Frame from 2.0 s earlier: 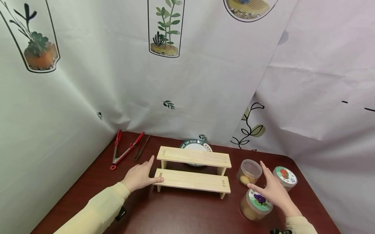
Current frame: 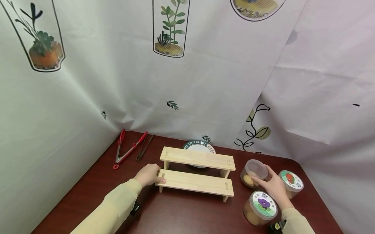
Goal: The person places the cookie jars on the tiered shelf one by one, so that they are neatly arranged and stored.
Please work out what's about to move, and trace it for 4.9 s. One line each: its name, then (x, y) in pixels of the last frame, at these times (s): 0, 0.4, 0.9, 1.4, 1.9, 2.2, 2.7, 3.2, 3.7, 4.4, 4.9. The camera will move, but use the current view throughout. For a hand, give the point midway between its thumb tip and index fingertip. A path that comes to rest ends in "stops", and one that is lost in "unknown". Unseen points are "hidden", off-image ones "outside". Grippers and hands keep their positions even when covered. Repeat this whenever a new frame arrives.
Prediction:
clear cookie jar with plain lid: (254, 174) (255, 170) (259, 165) (252, 160) (234, 152) (224, 152) (206, 148) (192, 149) (189, 148) stops
right hand: (258, 173) (260, 169) (266, 164) (258, 157) (238, 149) (228, 148) (209, 144) (194, 144) (190, 142) (190, 142) (199, 144)

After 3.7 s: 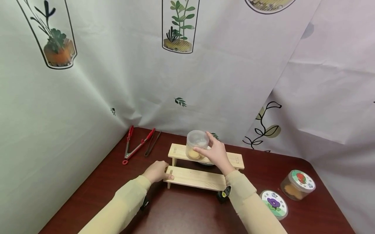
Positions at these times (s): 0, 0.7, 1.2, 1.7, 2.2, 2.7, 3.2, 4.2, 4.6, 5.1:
right hand: (198, 140) (198, 140) (207, 142) (222, 147) (232, 152) (245, 157) (262, 164) (296, 175) (305, 178) (312, 181)

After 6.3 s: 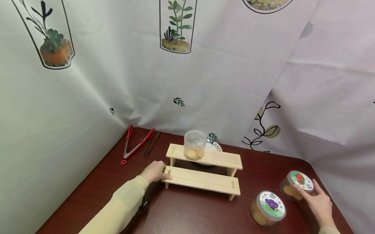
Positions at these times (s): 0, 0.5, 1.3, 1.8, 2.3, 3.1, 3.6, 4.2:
cookie jar with red flower lid: (296, 186) (296, 185) (295, 184) (294, 180) (289, 175) (277, 166) (264, 162) (247, 156)
right hand: (309, 184) (307, 187) (305, 186) (305, 182) (300, 176) (286, 167) (273, 161) (254, 155)

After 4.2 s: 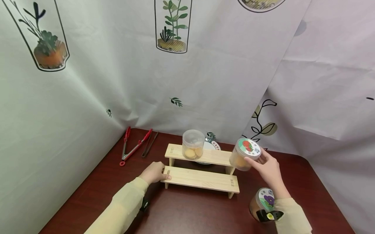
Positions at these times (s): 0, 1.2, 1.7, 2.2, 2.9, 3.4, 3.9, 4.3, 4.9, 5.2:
cookie jar with red flower lid: (246, 154) (224, 149) stops
right hand: (252, 152) (228, 146) (228, 146) (232, 148) (250, 160) (260, 167) (266, 176) (268, 182) (268, 196) (271, 201)

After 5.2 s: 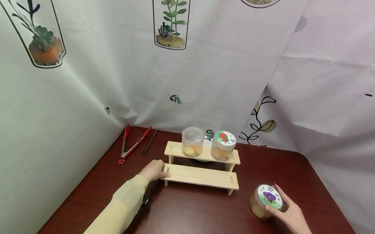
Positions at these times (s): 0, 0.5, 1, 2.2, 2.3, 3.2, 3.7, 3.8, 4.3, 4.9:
cookie jar with purple flower lid: (265, 201) (268, 201) (267, 201) (237, 183) (233, 182) (208, 173) (200, 173) (199, 173) (193, 171) (191, 170)
right hand: (270, 198) (270, 199) (271, 199) (250, 181) (246, 180) (216, 174) (204, 172) (202, 171) (194, 168) (191, 167)

